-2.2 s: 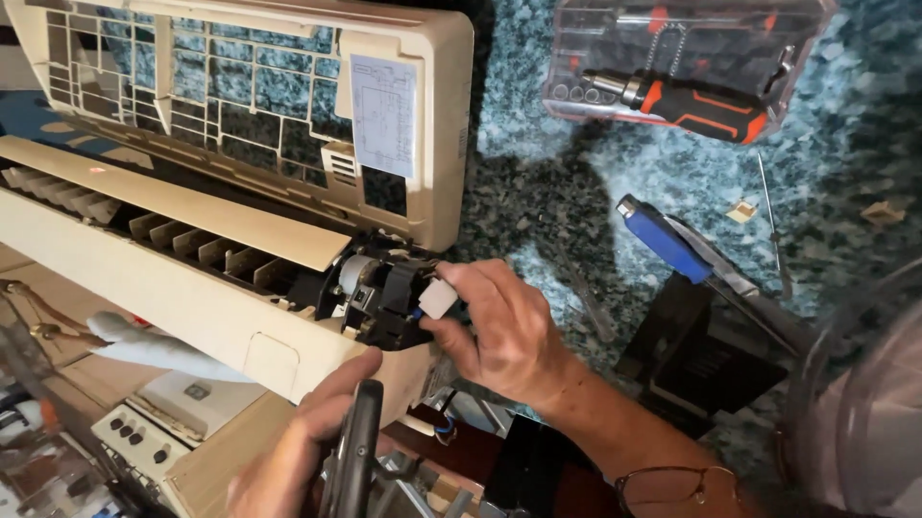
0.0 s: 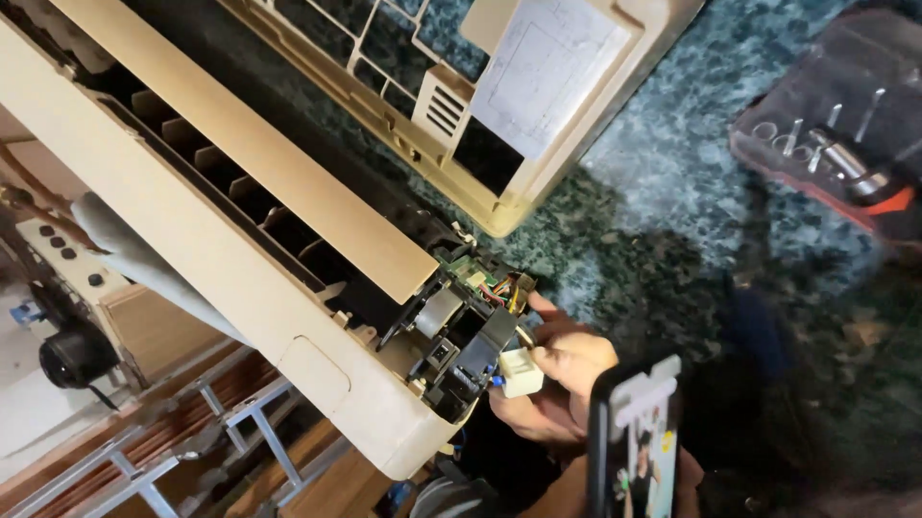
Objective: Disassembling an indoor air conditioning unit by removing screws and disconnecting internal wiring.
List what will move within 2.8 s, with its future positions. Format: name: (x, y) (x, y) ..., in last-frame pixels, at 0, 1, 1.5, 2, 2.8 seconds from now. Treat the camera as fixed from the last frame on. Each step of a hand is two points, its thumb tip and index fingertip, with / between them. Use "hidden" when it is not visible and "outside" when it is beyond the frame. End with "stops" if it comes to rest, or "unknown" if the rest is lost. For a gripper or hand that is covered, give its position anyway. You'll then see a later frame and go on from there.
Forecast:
black smartphone: hidden hidden (612, 423) (613, 436) (626, 436)
small white plastic connector block: (520, 373) (542, 424) (539, 403) (536, 387) (531, 380)
right hand: (504, 387)/(532, 349) (725, 480)/(725, 479) (704, 448)/(709, 440) (602, 415)/(617, 397) (504, 401)/(537, 368)

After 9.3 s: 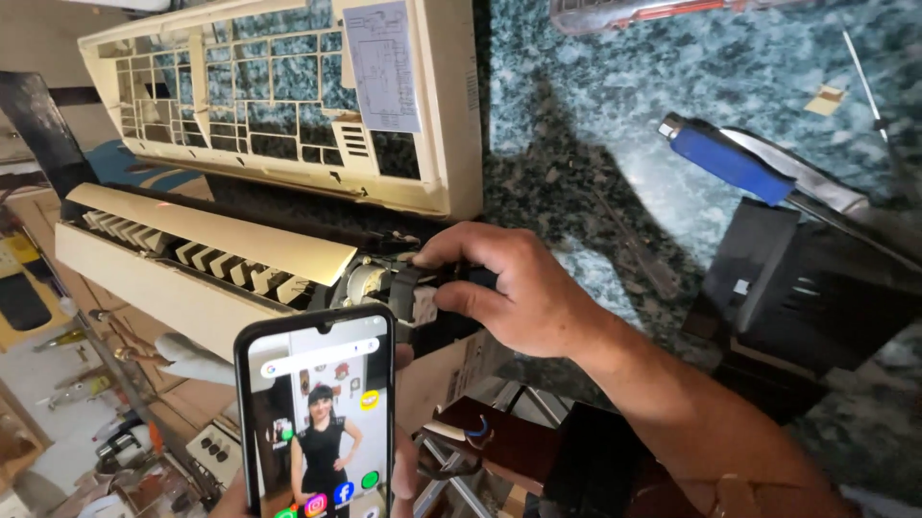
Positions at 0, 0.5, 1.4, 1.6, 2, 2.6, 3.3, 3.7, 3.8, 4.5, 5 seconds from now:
black smartphone: hidden (334, 443) (340, 461) (331, 497) outside outside outside outside outside outside outside
right hand: (431, 298)/(422, 259) (433, 295)/(440, 259) (579, 411)/(584, 393) (570, 448)/(574, 424) (506, 477)/(531, 416) outside outside outside outside outside outside

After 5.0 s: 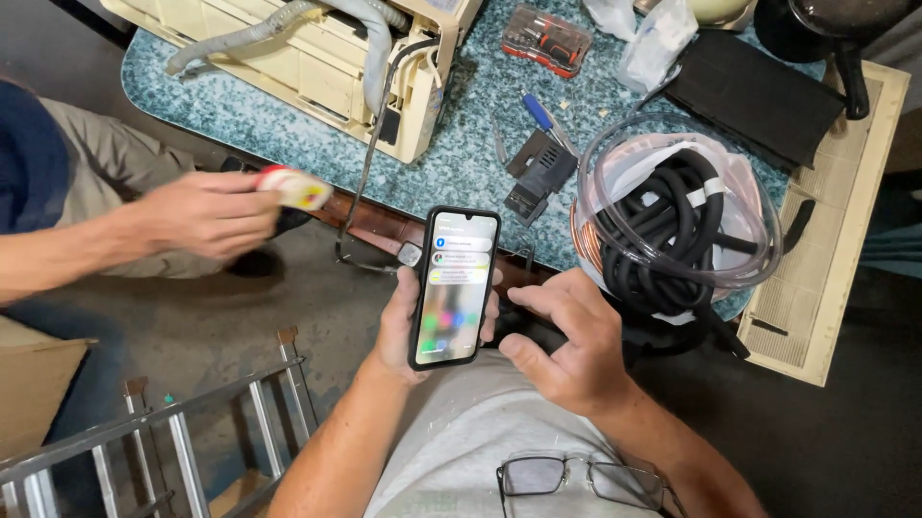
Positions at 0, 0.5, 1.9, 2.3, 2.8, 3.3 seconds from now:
black smartphone: (455, 288) (468, 298) (487, 279) (490, 270) (481, 262) (506, 307)
left hand: (398, 264)/(488, 279) (420, 275)/(497, 286) (441, 244)/(515, 257) (443, 247)/(519, 266) (447, 240)/(508, 265) (494, 324)/(506, 314)
right hand: (504, 336)/(513, 291) (493, 334)/(508, 273) (512, 299)/(535, 242) (498, 291)/(517, 233) (513, 282)/(531, 228) (516, 305)/(522, 272)

